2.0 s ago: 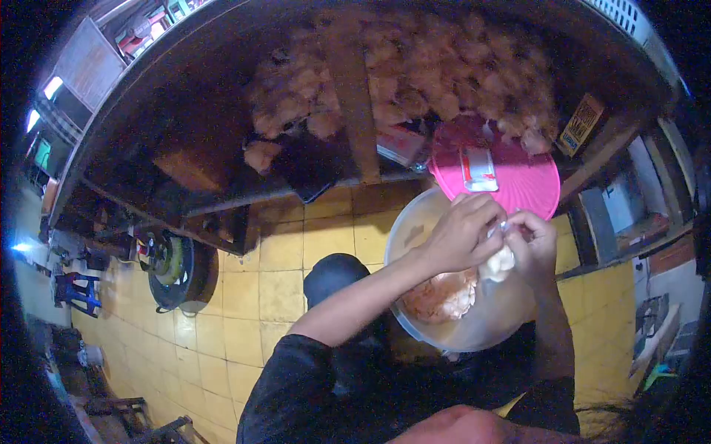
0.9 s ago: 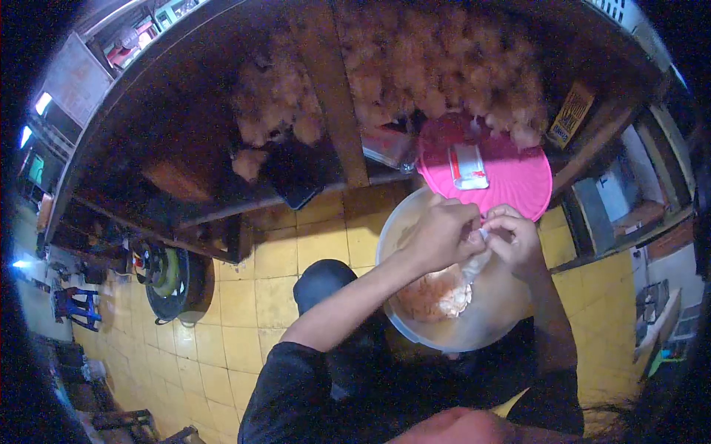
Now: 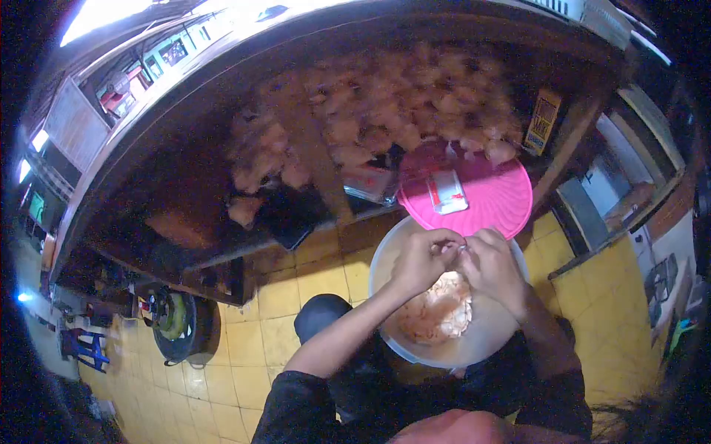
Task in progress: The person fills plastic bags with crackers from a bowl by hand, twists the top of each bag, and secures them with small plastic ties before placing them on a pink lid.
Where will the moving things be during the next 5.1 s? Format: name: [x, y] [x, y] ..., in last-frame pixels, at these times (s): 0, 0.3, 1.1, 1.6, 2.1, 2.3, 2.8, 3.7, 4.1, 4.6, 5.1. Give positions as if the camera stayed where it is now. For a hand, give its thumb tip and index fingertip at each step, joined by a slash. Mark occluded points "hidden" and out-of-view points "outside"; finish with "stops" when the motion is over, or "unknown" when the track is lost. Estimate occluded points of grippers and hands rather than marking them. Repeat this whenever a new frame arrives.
small clear plastic bag of crackers: [455, 260] [462, 262] [445, 285] hidden hidden hidden hidden hidden hidden hidden hidden
small clear plastic bag: hidden hidden hidden hidden [460, 213] [463, 211] [497, 237] [458, 223] [436, 228] [435, 248] hidden
left hand: [457, 247]/[459, 240] [460, 246]/[466, 234] [436, 247]/[438, 244] [442, 215]/[447, 206] [452, 214]/[452, 207] [446, 213]/[447, 205] [466, 230]/[460, 206] [449, 231]/[448, 228] [439, 225]/[432, 234] [435, 238]/[417, 255] [402, 246]/[400, 230]
right hand: [466, 252]/[468, 247] [470, 248]/[473, 249] [483, 236]/[478, 238] [469, 218]/[463, 203] [469, 209]/[466, 206] [476, 210]/[475, 210] [511, 201]/[511, 195] [451, 242]/[466, 238] [449, 247]/[452, 251] [433, 256]/[437, 264] [407, 298]/[402, 291]

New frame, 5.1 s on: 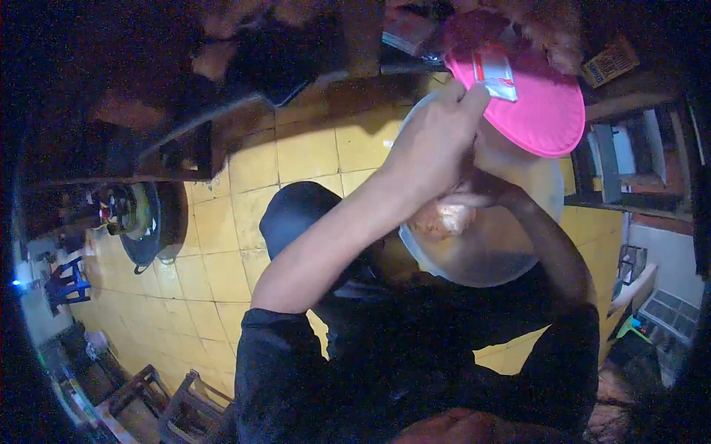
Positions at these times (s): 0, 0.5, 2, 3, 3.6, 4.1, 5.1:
small clear plastic bag: hidden hidden [495, 159] [509, 175] [495, 178] [482, 170] [471, 156]
handful of pale crackers: hidden hidden [518, 160] [525, 174] [502, 165] hidden hidden
left hand: [474, 129]/[481, 107] [454, 114]/[460, 107] [507, 156]/[511, 125] [514, 181]/[526, 152] [502, 178]/[511, 152] [471, 131]/[488, 128] [453, 144]/[464, 147]
right hand: [438, 192]/[432, 181] [437, 234]/[435, 233] [528, 160]/[521, 135] [518, 166]/[530, 151] [504, 172]/[514, 147] [466, 193]/[466, 167] [451, 219]/[441, 210]

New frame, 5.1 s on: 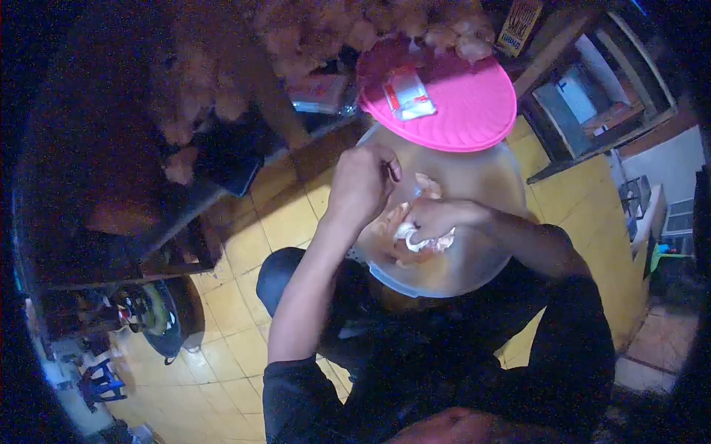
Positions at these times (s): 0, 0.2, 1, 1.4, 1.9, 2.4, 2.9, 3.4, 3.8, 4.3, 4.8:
small clear plastic bag: [399, 181] [405, 179] [423, 180] [431, 178] [434, 182] [435, 189] [439, 179] [446, 198] [460, 197] [446, 227] [386, 129]
handful of pale crackers: [409, 235] [436, 199] [430, 178] [438, 181] [443, 182] hidden hidden hidden hidden hidden hidden
left hand: [379, 178]/[389, 176] [381, 174]/[394, 163] [421, 164]/[427, 160] [416, 168]/[426, 156] [423, 175]/[428, 159] [420, 179]/[431, 170] [424, 167]/[424, 151] [458, 180]/[453, 185] [481, 189]/[475, 187] [446, 167]/[474, 176] [421, 131]/[426, 161]
right hand: [416, 240]/[407, 236] [438, 207]/[425, 202] [436, 177]/[433, 173] [437, 166]/[438, 169] [442, 149]/[429, 156] [444, 190]/[433, 161] [442, 176]/[433, 155] [478, 123]/[467, 122] [477, 126]/[468, 137] [440, 221]/[440, 204] [472, 146]/[465, 164]

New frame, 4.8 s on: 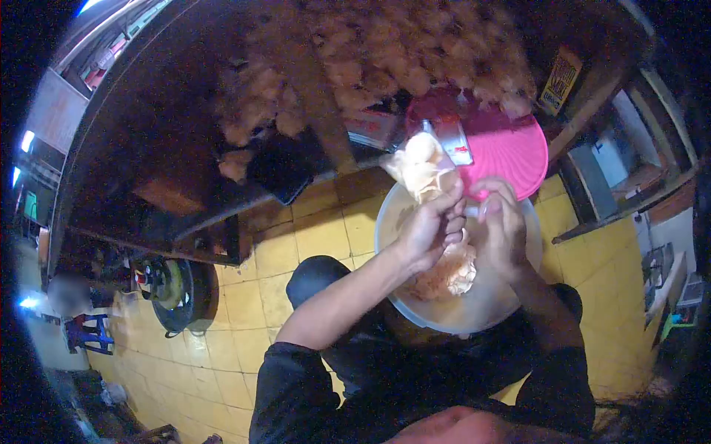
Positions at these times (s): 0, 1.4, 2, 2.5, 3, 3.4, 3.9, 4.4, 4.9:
small clear plastic bag: [423, 172] [480, 231] [481, 243] [474, 222] [475, 227] [469, 228] [465, 222] [475, 240] [467, 270]
left hand: [451, 178]/[452, 204] [479, 210]/[475, 201] [483, 209]/[487, 199] [480, 210]/[478, 202] [470, 221]/[472, 207] [469, 225]/[462, 214] [462, 207]/[461, 197] [478, 220]/[483, 200] [477, 242]/[482, 233]
right hand: [491, 196]/[485, 212] [486, 198]/[481, 187] [486, 210]/[486, 210] [494, 200]/[493, 192] [483, 214]/[480, 205] [479, 226]/[478, 220] [476, 214]/[475, 199] [490, 207]/[482, 210] [493, 219]/[482, 222]

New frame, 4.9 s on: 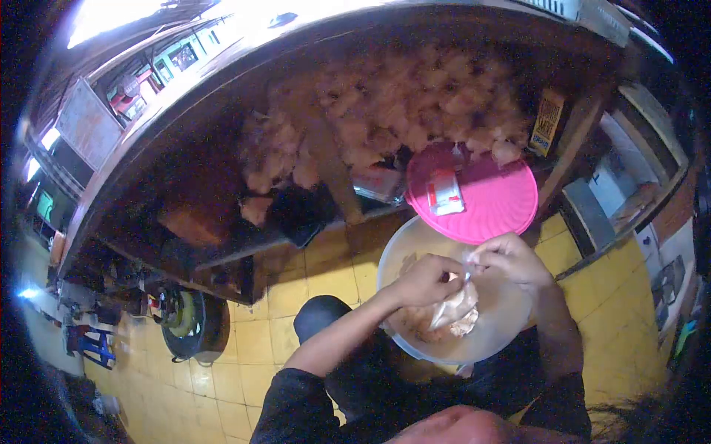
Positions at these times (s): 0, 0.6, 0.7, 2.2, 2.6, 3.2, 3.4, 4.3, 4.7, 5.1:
small clear plastic bag: hidden hidden hidden [460, 212] [451, 204] [444, 228] [428, 253] [424, 254] [432, 247] [424, 247]
left hand: [463, 278]/[468, 270] [445, 215]/[446, 206] [445, 213]/[447, 205] [480, 247]/[475, 238] [453, 224]/[449, 226] [423, 235]/[419, 224] [406, 249]/[407, 231] [412, 252]/[418, 244] [419, 244]/[430, 239] [408, 238]/[417, 234]
right hand: [477, 256]/[468, 260] [478, 222]/[475, 207] [470, 218]/[467, 203] [482, 199]/[480, 194] [466, 214]/[466, 206] [459, 247]/[461, 258] [436, 270]/[442, 288] [437, 342]/[436, 337] [436, 335]/[437, 331] [446, 343]/[444, 342]

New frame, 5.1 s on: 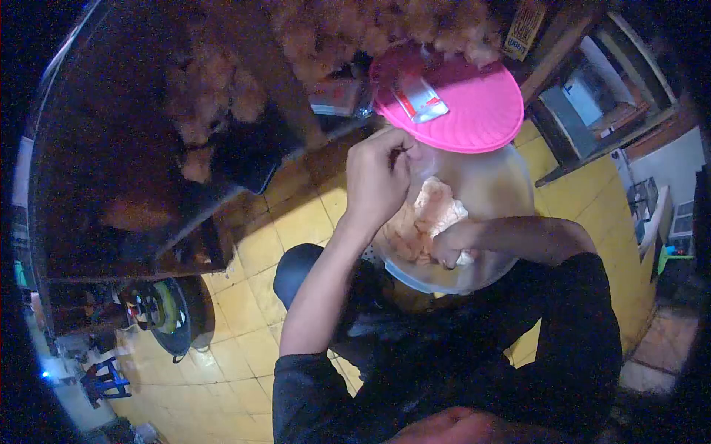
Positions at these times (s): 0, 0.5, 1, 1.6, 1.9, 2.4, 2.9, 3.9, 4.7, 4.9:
small clear plastic bag: [420, 162] [425, 164] [448, 175] [431, 177] [436, 178] [439, 180] [456, 183] [427, 175] [414, 159] [408, 163]
left hand: [397, 153]/[408, 146] [406, 164]/[421, 145] [459, 172]/[457, 146] [430, 156]/[436, 148] [430, 157]/[438, 143] [436, 157]/[443, 150] [450, 181]/[463, 154] [407, 165]/[417, 153] [400, 152]/[404, 143] [391, 156]/[398, 136]
right hand: [447, 266]/[443, 265] [459, 195]/[444, 173] [462, 170]/[451, 167] [451, 172]/[442, 165] [451, 171]/[442, 157] [455, 169]/[446, 154] [459, 162]/[464, 143] [453, 173]/[445, 154] [424, 259]/[421, 252] [422, 243]/[410, 237]

